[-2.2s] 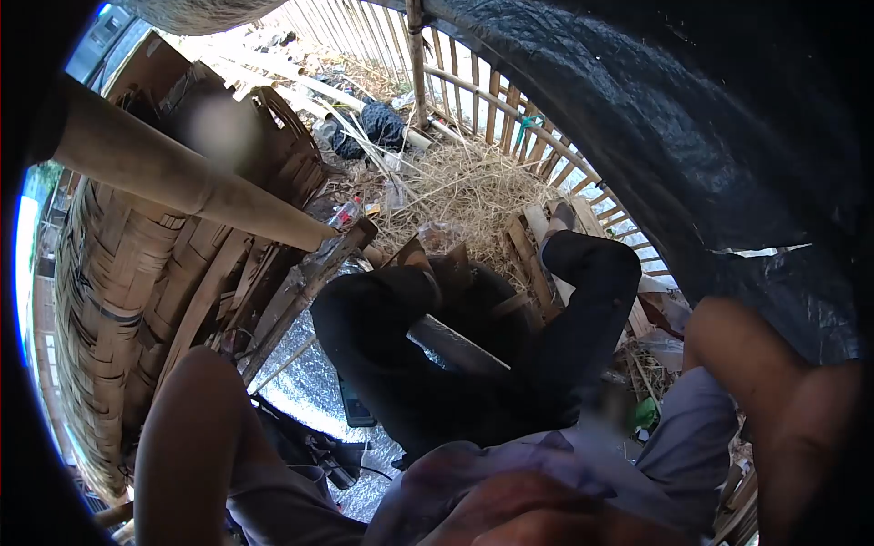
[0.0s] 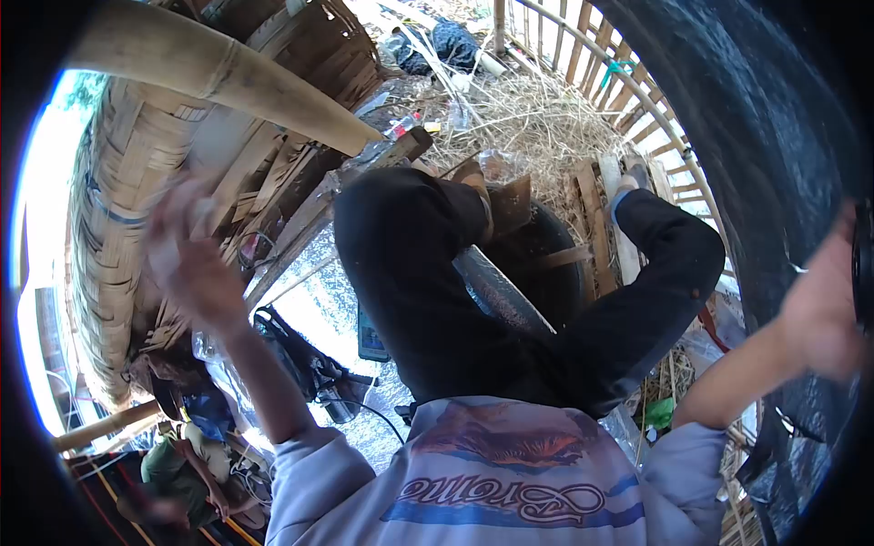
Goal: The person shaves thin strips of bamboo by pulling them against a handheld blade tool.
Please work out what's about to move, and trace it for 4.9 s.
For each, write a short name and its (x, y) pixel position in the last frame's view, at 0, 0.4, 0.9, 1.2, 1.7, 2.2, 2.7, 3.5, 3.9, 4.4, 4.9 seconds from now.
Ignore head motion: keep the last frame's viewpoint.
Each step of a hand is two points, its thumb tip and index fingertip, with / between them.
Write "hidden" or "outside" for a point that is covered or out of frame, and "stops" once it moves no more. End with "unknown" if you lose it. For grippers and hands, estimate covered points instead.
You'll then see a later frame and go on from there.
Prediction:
wooden-handled blade tool: (557, 259) (557, 259) (572, 254) (560, 260) (557, 267) (624, 262) (637, 224) (662, 184) hidden hidden outside
thin bamboo strip: (300, 280) (300, 280) (362, 133) hidden (177, 17) (518, 50) (498, 59) outside (320, 65) (315, 95) (321, 90)
left hand: (207, 246)/(195, 216) (364, 243)/(354, 218) (328, 207)/(324, 187) unknown
right hand: (827, 231)/(823, 184) (588, 243)/(589, 221) (580, 260)/(578, 243) (574, 263)/(573, 249) (563, 271)/(567, 264) (638, 272)/(633, 271) (629, 260)/(618, 246) (601, 183)/(617, 186) (675, 115)/(719, 102) (645, 109)/(685, 129) (634, 128)/(665, 141)

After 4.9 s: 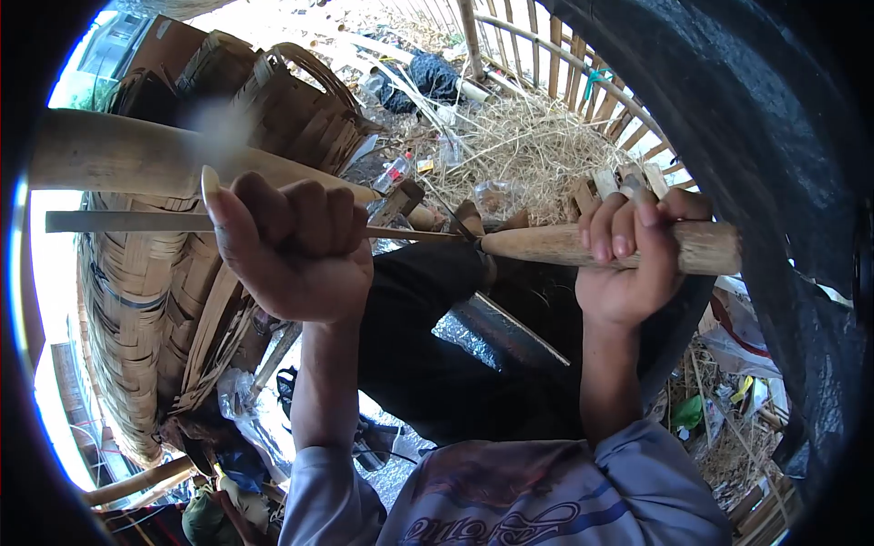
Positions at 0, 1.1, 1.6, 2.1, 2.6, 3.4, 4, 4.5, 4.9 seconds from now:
wooden-handled blade tool: (574, 244) (560, 225) (545, 219) (555, 221) (548, 222) (545, 224) (556, 228) (568, 228) (567, 234)
thin bamboo strip: (287, 227) (313, 201) (318, 194) (322, 190) (325, 190) (315, 181) (304, 188) (309, 172) (334, 160)
left hand: (204, 197)/(270, 242) (213, 161)/(270, 220) (214, 151)/(267, 210) (220, 141)/(268, 207) (226, 136)/(269, 206) (222, 128)/(261, 197) (217, 134)/(252, 203) (186, 170)/(266, 178) (227, 139)/(301, 163)
right hand: (612, 208)/(647, 212) (575, 188)/(595, 191) (538, 195)/(550, 197) (555, 193)/(566, 195) (549, 201)/(557, 201) (544, 202)/(550, 203) (560, 207)/(567, 212) (584, 196)/(592, 201) (578, 204)/(587, 207)

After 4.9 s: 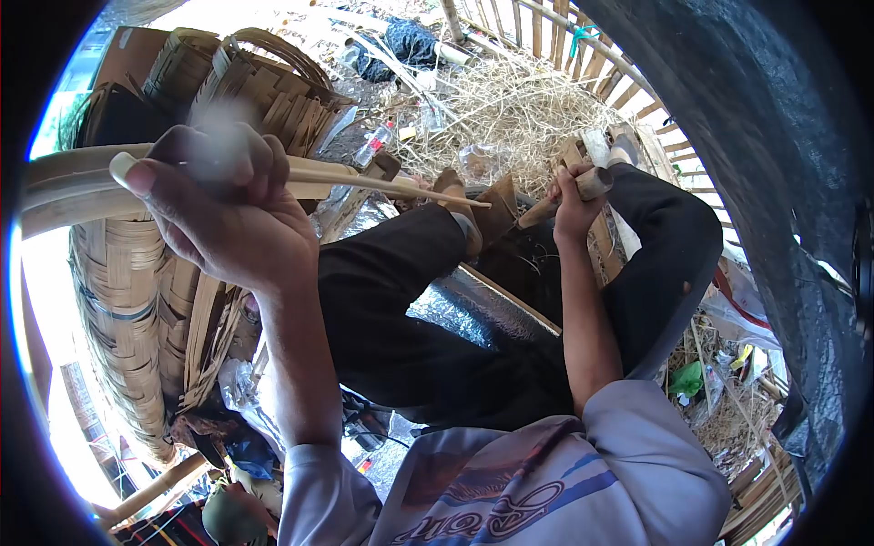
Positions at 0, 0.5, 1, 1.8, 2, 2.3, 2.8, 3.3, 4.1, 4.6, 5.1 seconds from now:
wooden-handled blade tool: (550, 203) (528, 198) (529, 188) (530, 187) (529, 192) (521, 195) (530, 195) (516, 190) (540, 199) (564, 209) (589, 165)
thin bamboo strip: (239, 172) (241, 193) (252, 179) (247, 187) (250, 188) (254, 185) (257, 179) (482, 165) (548, 223) (259, 112) (210, 110)
left hand: (125, 185)/(209, 182) (120, 231)/(205, 225) (121, 220)/(213, 215) (117, 224)/(209, 214) (120, 228)/(215, 215) (121, 223)/(217, 214) (114, 212)/(218, 200) (684, 102)/(581, 143) (756, 264)/(633, 216) (179, 53)/(254, 64) (151, 93)/(212, 112)
right hand: (561, 170)/(571, 173) (545, 167)/(553, 173) (535, 158)/(540, 165) (549, 159)/(556, 162) (544, 160)/(550, 167) (520, 172)/(524, 173) (548, 165)/(555, 166) (506, 219)/(511, 215) (529, 208)/(535, 204) (591, 141)/(599, 138) (732, 85)/(754, 96)

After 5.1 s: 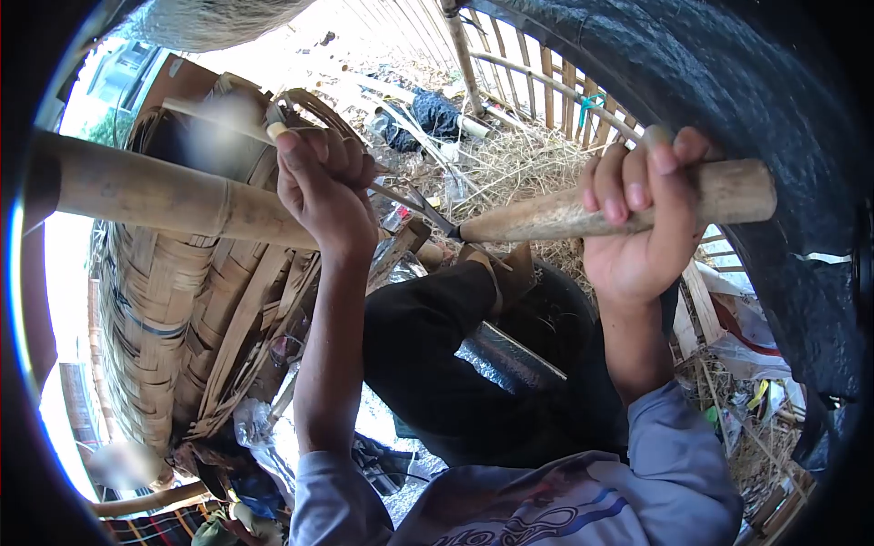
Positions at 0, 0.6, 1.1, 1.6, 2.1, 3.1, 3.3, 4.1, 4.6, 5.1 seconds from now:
wooden-handled blade tool: (574, 213) (572, 230) (596, 225) (565, 229) (563, 228) (580, 238) (571, 230) (565, 254) (537, 250) (559, 251)
thin bamboo strip: (325, 161) (343, 158) (359, 141) (373, 141) (367, 146) (356, 164) (365, 159) (362, 158) (366, 154) (368, 174)
left hand: (280, 134)/(323, 163) (283, 118)/(328, 144) (307, 107)/(351, 140) (313, 101)/(352, 140) (311, 105)/(351, 143) (281, 130)/(341, 169) (289, 122)/(346, 163) (294, 119)/(346, 161) (303, 124)/(362, 166) (289, 140)/(350, 182)
right hand: (649, 153)/(670, 153) (585, 182)/(621, 181) (624, 206)/(649, 209) (564, 204)/(580, 210) (537, 192)/(546, 202) (598, 195)/(616, 199) (586, 201)/(601, 204) (567, 238)/(585, 243) (555, 227)/(570, 227) (574, 224)/(584, 228)

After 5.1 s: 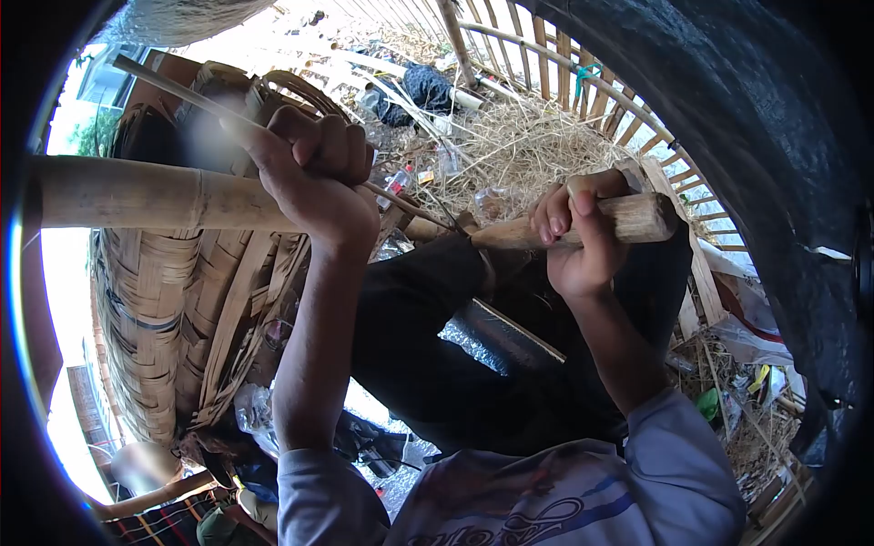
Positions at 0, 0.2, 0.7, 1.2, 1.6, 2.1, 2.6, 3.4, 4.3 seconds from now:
wooden-handled blade tool: (538, 231) (518, 235) (532, 231) (531, 225) (526, 225) (527, 225) (522, 224) (516, 228) (489, 226)
thin bamboo strip: (314, 156) (300, 168) (308, 175) (311, 174) (308, 171) (310, 171) (304, 165) (299, 162) (453, 139)
left hand: (227, 132)/(298, 166) (216, 149)/(291, 177) (219, 159)/(301, 183) (218, 153)/(297, 178) (215, 154)/(296, 176) (214, 150)/(288, 174) (219, 135)/(288, 166) (215, 133)/(283, 164) (337, 301)/(307, 282)
right hand: (554, 199)/(568, 204) (506, 209)/(525, 215) (540, 196)/(555, 205) (539, 191)/(547, 198) (531, 187)/(539, 195) (534, 188)/(541, 206) (521, 192)/(529, 199) (510, 202)/(519, 213) (460, 226)/(465, 223)

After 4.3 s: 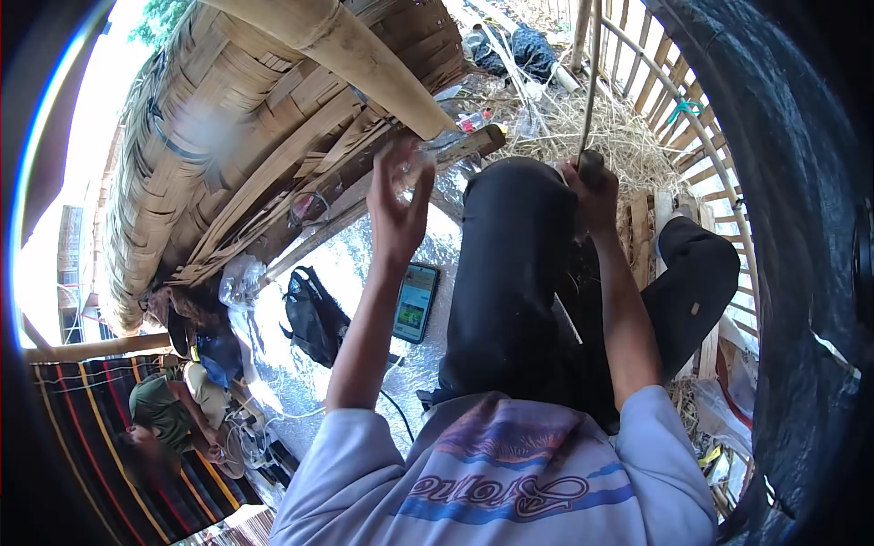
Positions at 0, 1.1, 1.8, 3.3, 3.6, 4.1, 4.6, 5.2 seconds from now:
wooden-handled blade tool: (589, 180) (603, 191) (606, 191) (621, 209) (624, 217) (609, 209) stops
thin bamboo strip: (591, 93) (628, 106) (631, 108) (554, 47) (541, 49) (539, 49) (531, 47) (520, 41)
left hand: (435, 176)/(408, 146) (438, 292)/(407, 263) (436, 296)/(409, 273) (561, 18)/(542, 5) (545, 17)/(525, 12) (549, 11)/(534, 5) (531, 1)/outside (531, 3)/outside
right hand: (564, 167)/(568, 167) (580, 176)/(584, 180) (581, 178)/(586, 181) (604, 180)/(605, 183) (614, 183)/(617, 191) (623, 195)/(624, 197) (619, 198)/(620, 201) (617, 195)/(615, 197)

